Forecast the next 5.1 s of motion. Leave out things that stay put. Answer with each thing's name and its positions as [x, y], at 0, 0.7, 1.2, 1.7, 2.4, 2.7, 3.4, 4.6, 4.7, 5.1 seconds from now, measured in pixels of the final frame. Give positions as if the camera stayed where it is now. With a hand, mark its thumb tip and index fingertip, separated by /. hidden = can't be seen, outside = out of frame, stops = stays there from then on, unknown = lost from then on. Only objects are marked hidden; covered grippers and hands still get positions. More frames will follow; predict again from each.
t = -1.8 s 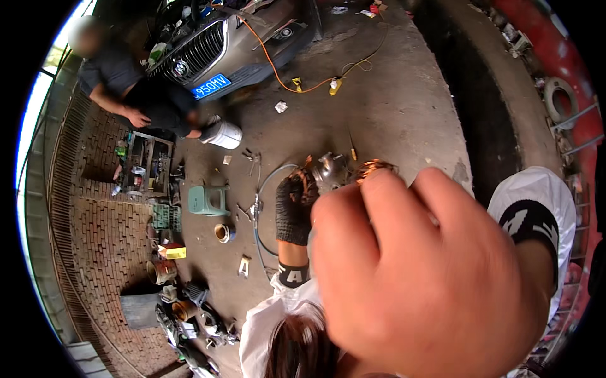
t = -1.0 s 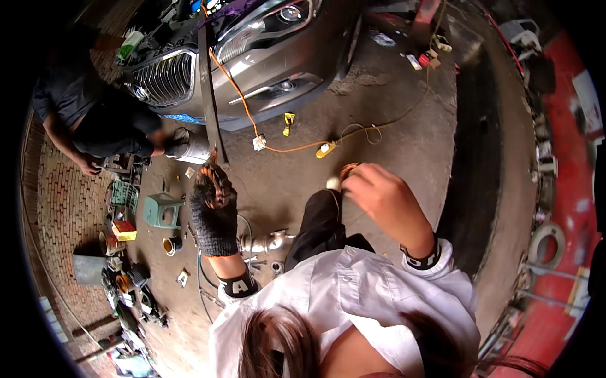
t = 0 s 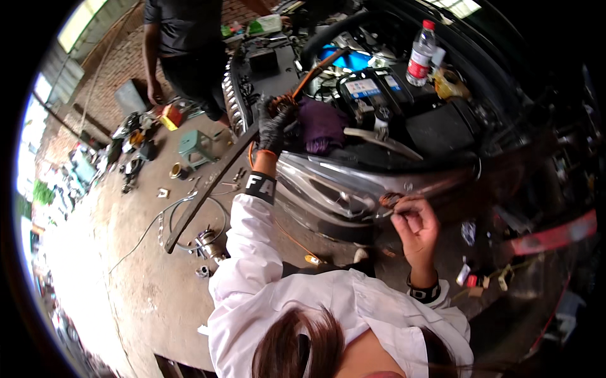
copper-wound motor rotor: [283, 108] [285, 120] [277, 127] stops
small coil of copper wire: [391, 200] [365, 178] [314, 181] [307, 184] [322, 182] [326, 179] [317, 187] [335, 169] [336, 169] [319, 197]
left hand: [287, 108]/[275, 99] [293, 131]/[277, 114] [309, 195]/[305, 158] [295, 190]/[301, 175] [274, 197]/[283, 177] [314, 220]/[293, 182] [311, 204]/[304, 188] [292, 217]/[291, 209] [289, 221]/[290, 214] [280, 240]/[254, 206]
right hand: [391, 220]/[398, 211] [371, 192]/[374, 181] [323, 205]/[323, 179] [323, 191]/[320, 173] [330, 184]/[327, 177] [331, 175]/[328, 176] [330, 194]/[315, 181] [348, 162]/[339, 165] [349, 159]/[338, 164] [312, 183]/[309, 185]

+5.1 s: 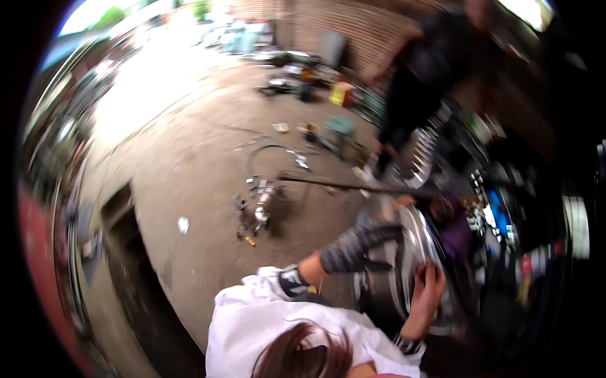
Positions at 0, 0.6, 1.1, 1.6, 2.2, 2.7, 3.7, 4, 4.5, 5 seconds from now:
small coil of copper wire: [422, 272] [393, 254] hidden hidden hidden [407, 264] [409, 255] [411, 251] [413, 255] hidden
left hand: [382, 271]/[399, 236] [357, 276]/[376, 239] [386, 271]/[396, 253] [395, 272]/[407, 255] [403, 269]/[413, 246] [408, 272]/[418, 249] [403, 261]/[410, 247] [403, 260]/[415, 242] [406, 263]/[417, 245] [400, 266]/[419, 251]
right hand: [430, 260]/[425, 260] [394, 252]/[393, 248] [385, 260]/[381, 256] [398, 267]/[392, 262] [406, 268]/[400, 263] [412, 265]/[405, 259] [411, 262]/[411, 251] [408, 260]/[409, 248] [413, 263]/[415, 252] [405, 265]/[406, 256]

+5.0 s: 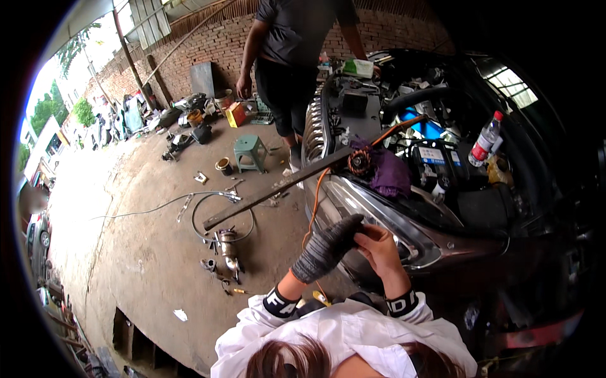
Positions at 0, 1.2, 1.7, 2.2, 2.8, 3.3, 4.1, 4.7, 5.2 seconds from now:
small coil of copper wire: hidden hidden hidden [387, 191] [361, 261] [362, 247] [365, 266] [397, 239] [425, 211]
left hand: [351, 240]/[358, 217] [372, 261]/[374, 232] [374, 267]/[379, 236] [355, 235]/[359, 225] [348, 252]/[355, 242] [339, 271]/[342, 262] [346, 269]/[349, 266] [348, 274]/[348, 267] [337, 254]/[342, 246]
right hand: [356, 236]/[353, 227] [375, 249]/[365, 242] [369, 259]/[364, 251] [396, 195]/[392, 186] [368, 261]/[362, 258] [361, 265]/[359, 249] [379, 265]/[365, 261] [349, 280]/[354, 270] [457, 221]/[433, 202]

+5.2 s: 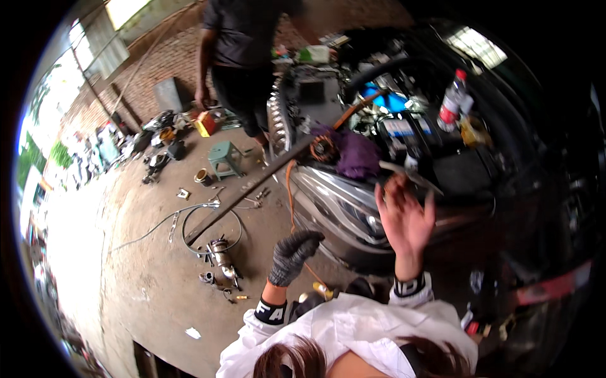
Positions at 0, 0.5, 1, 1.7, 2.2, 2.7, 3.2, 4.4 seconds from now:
copper-wound motor rotor: [322, 148] [322, 148] [322, 148] [322, 148] [322, 148] [324, 143] [330, 147] [336, 130]
small coil of copper wire: [395, 187] [376, 208] [371, 198] [354, 200] [361, 199] [363, 195] [389, 180] [464, 220]
left hand: [314, 246]/[317, 236] [326, 223]/[328, 215] [341, 232]/[347, 221] [343, 213]/[348, 202] [304, 192]/[302, 173] [321, 168]/[320, 144] [328, 145]/[326, 136] [340, 131]/[345, 127]
right hand: [432, 192]/[401, 176] [367, 224]/[378, 209] [357, 235]/[372, 200] [353, 212]/[353, 199] [366, 195]/[360, 197] [357, 201]/[358, 198] [395, 181]/[394, 183] [478, 226]/[473, 224]

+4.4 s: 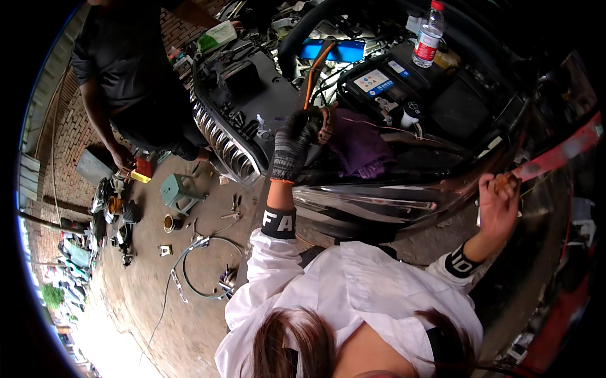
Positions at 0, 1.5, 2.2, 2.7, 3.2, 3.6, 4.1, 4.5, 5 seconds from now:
copper-wound motor rotor: [317, 125] [349, 142] [345, 144] [343, 145] [347, 144] [341, 141] [344, 140] [344, 140] [334, 143]
small coil of copper wire: [505, 184] [526, 86] [443, 121] [438, 114] [405, 166] [392, 117] [376, 162] [385, 163] [397, 166]
left hand: [318, 121]/[320, 111] [365, 147]/[362, 114] [371, 139]/[373, 128] [381, 152]/[384, 139] [371, 158]/[373, 144] [345, 158]/[353, 138] [342, 141]/[338, 132] [343, 142]/[336, 133] [330, 147]/[330, 134]
right hand: [519, 187]/[515, 188] [556, 119]/[541, 82] [444, 135]/[446, 118] [444, 146]/[441, 113] [403, 179]/[401, 172] [397, 137]/[392, 112] [374, 167]/[382, 164] [363, 161]/[371, 163] [389, 159]/[389, 162]

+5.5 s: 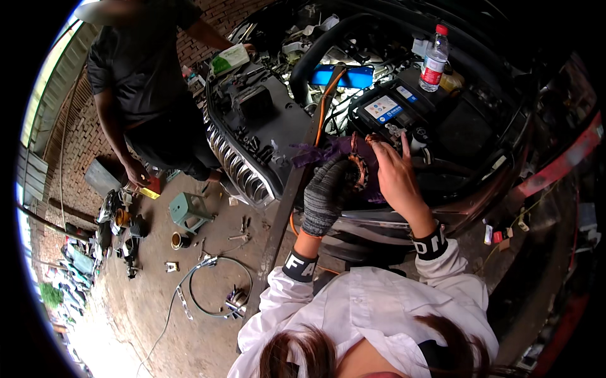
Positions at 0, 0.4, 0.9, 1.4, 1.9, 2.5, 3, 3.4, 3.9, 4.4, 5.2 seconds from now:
small coil of copper wire: [372, 140] [371, 154] [374, 172] [376, 190] [406, 156] [379, 168] [386, 170] [393, 171] [382, 184] [379, 182] [374, 179]
left hand: [350, 180]/[348, 163] [347, 179]/[348, 164] [341, 173]/[338, 159] [340, 174]/[336, 160] [341, 179]/[337, 160] [348, 180]/[350, 163] [339, 177]/[337, 162] [346, 178]/[346, 164] [373, 194]/[377, 172] [373, 190]/[375, 172] [378, 189]/[377, 169]
right hand: [382, 161]/[373, 141] [379, 159]/[378, 157] [376, 192]/[379, 190] [379, 184]/[374, 193] [421, 159]/[407, 155] [381, 175]/[383, 169] [393, 182]/[396, 187] [403, 168]/[393, 169] [385, 190]/[379, 186] [384, 190]/[375, 184] [378, 189]/[372, 178]

